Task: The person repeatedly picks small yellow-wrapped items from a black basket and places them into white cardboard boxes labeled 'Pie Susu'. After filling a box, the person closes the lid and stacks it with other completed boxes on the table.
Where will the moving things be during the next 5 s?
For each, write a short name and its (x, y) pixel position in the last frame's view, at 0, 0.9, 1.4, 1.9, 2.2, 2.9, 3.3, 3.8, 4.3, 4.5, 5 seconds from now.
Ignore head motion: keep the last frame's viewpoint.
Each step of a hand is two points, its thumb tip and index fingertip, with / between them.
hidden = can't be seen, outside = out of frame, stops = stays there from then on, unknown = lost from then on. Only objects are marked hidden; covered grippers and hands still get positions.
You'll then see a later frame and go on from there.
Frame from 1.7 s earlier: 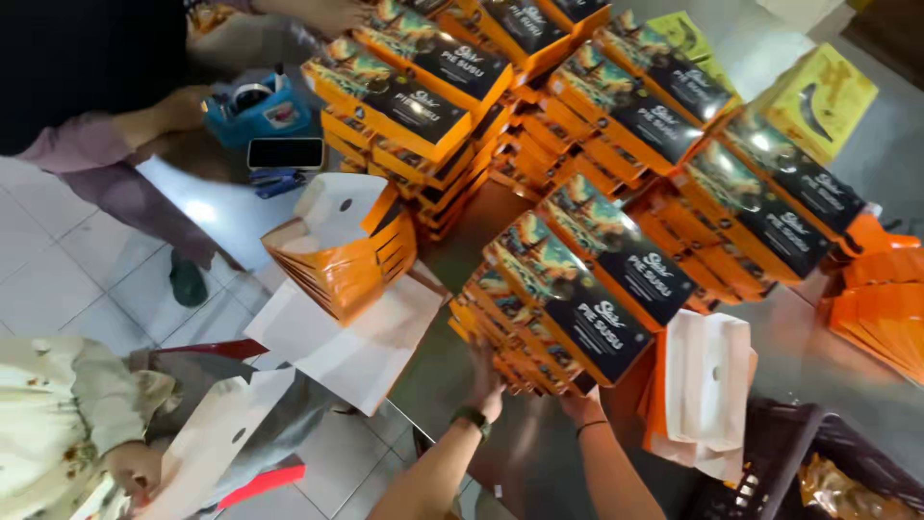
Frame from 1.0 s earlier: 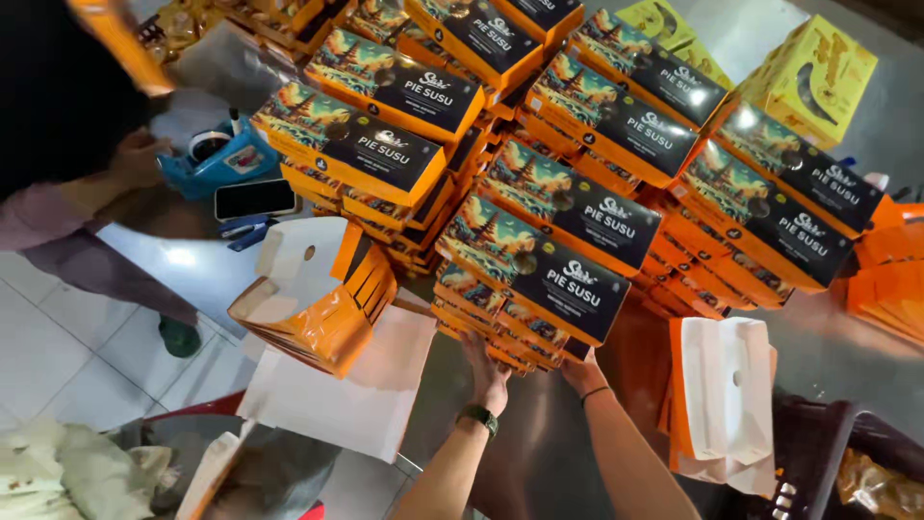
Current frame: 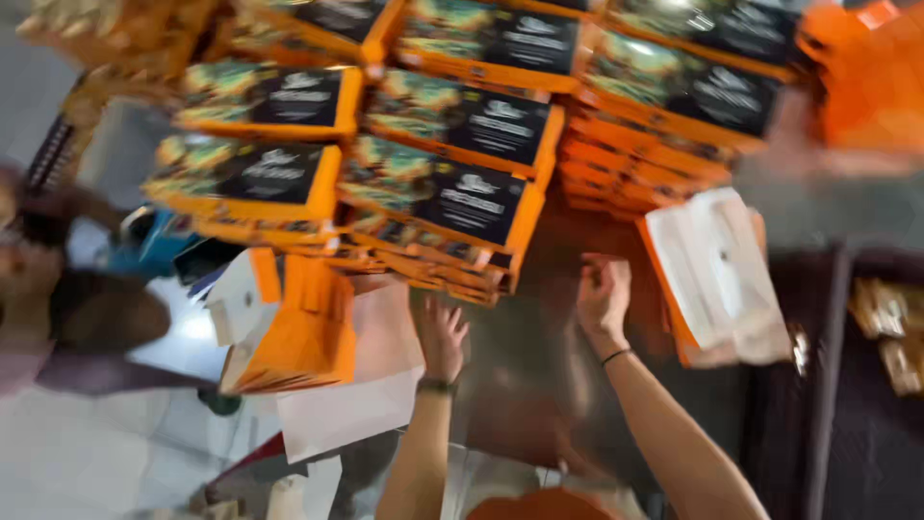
Pie Susu box with white interior: (718, 274) (594, 388) (643, 430) (633, 430) (633, 430) (633, 430) (633, 430) (650, 415) (676, 419) (691, 434) (691, 434)
yellow-wrapped pie packet: hidden (802, 356) (802, 356) (799, 361) (828, 366) (725, 415) (627, 444) (595, 432) (623, 435) (636, 445) (636, 445)
yellow-wrapped pie packet: hidden (903, 368) (903, 368) (897, 381) (885, 380) (744, 426) (631, 450) (605, 439) hidden hidden hidden
yellow-wrapped pie packet: hidden outside outside outside outside outside outside outside outside outside (908, 493)
yellow-wrapped pie packet: hidden (863, 304) (863, 304) (863, 304) (863, 304) (863, 304) (863, 304) (863, 304) (863, 304) (863, 304) (881, 313)
left hand: (465, 332)/(435, 293) (528, 398)/(529, 383) (674, 416)/(668, 390) (801, 359)/(810, 336) (820, 373)/(814, 360) (760, 441)/(721, 410) (597, 443)/(598, 420) (595, 443)/(591, 419) (680, 451)/(673, 416) (887, 402)/(891, 378) (873, 322)/(876, 299)
right hand: (590, 277)/(591, 263) (646, 486)/(630, 472) (919, 424)/(910, 421) (874, 395)/(917, 367) (852, 390)/(901, 378) (736, 445)/(751, 439) (633, 454)/(640, 469) (607, 442)/(620, 443) outside (899, 423)/(917, 447) (905, 492)/(898, 490)

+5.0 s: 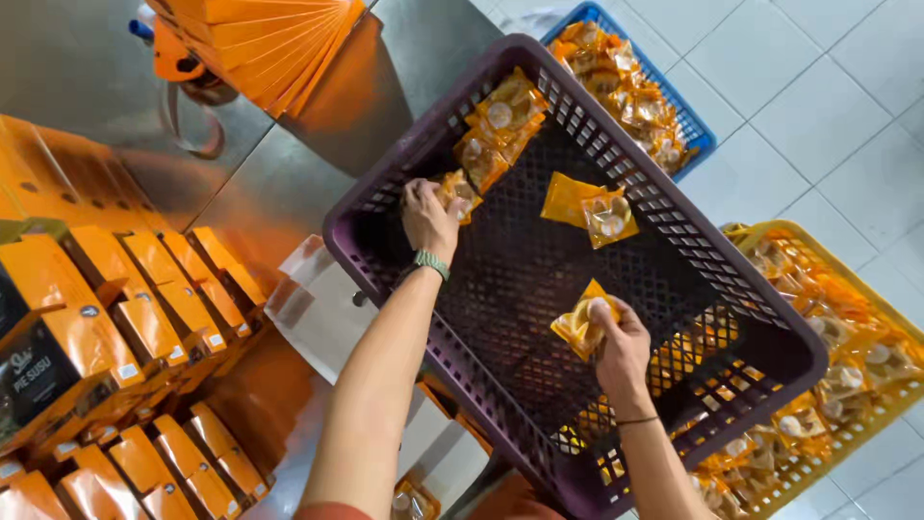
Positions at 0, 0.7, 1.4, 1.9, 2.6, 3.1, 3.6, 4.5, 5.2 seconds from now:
Pie Susu box with white interior: (433, 462) (433, 462) (408, 444) (407, 448) (430, 461) (430, 461) (407, 443) (416, 464) (414, 484)
yellow-wrapped pie packet: (588, 321) (469, 364) (441, 456) (420, 476) (427, 477) (427, 477) (427, 477) hidden hidden
yellow-wrapped pie packet: (455, 195) (457, 369) (425, 469) (408, 489) (424, 477) (424, 477) hidden hidden hidden
yellow-wrapped pie packet: hidden (461, 204) (461, 204) (461, 204) (513, 273) (475, 310) (450, 454) hidden hidden
yellow-wrapped pie packet: hidden (421, 204) (421, 204) (421, 204) (448, 191) (455, 309) (431, 471) hidden hidden
left hand: (459, 206)/(436, 194) (432, 369)/(438, 355) (421, 498)/(385, 476) (446, 484)/(420, 456) (460, 208)/(419, 198) (448, 306)/(450, 288) (398, 494)/(373, 470) (323, 510)/(344, 494) outside/(366, 498)
right hand: (597, 309)/(601, 304) (475, 353)/(474, 347) (431, 471)/(443, 448) (445, 360)/(441, 363) (517, 275)/(519, 276) (483, 318)/(483, 295) (440, 457)/(457, 429) (427, 428)/(427, 439) outside/(389, 479)

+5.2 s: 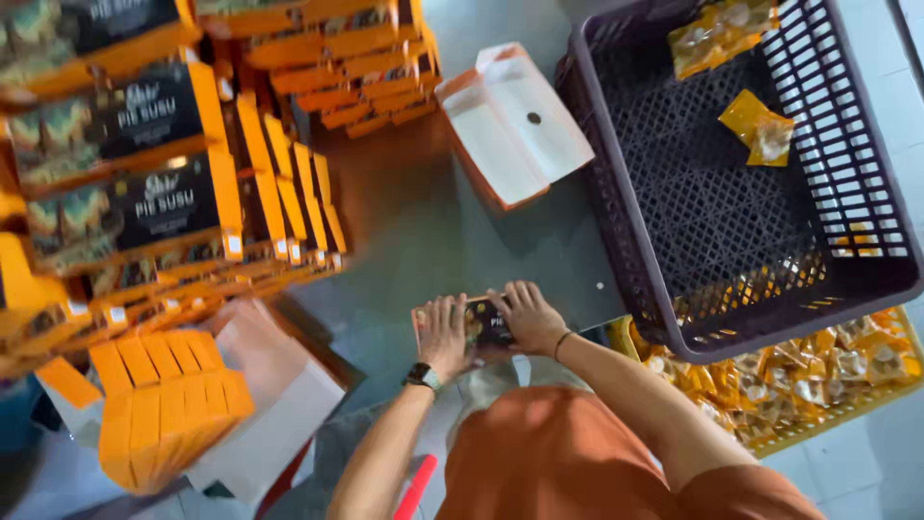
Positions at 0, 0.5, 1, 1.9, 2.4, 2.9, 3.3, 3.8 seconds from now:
Pie Susu box with white interior: (476, 325) (373, 307) (376, 285) (372, 294) stops
Pie Susu box with white interior: (514, 127) (519, 109) (519, 270) (495, 267) stops
bunch of yellow-wrapped pie packets: (722, 35) (722, 35) (722, 35) (696, 84) (676, 228) (659, 213) (667, 200) (667, 200)
pair of yellow-wrapped pie packets: hidden hidden hidden hidden (726, 241) (699, 238) (648, 223) (554, 246)
left hand: (476, 339)/(468, 294) (414, 316)/(343, 317) (404, 281)/(397, 270) (670, 76)/(648, 74) (664, 218)/(660, 205) (631, 215)/(633, 228) (637, 214)/(622, 202) (547, 242)/(520, 244)
right hand: (500, 358)/(485, 294) (518, 200)/(524, 204) (616, 253)/(618, 256) (721, 59)/(717, 73) (725, 247)/(725, 251) (696, 263)/(713, 239) (672, 228)/(667, 243) (568, 267)/(583, 259)

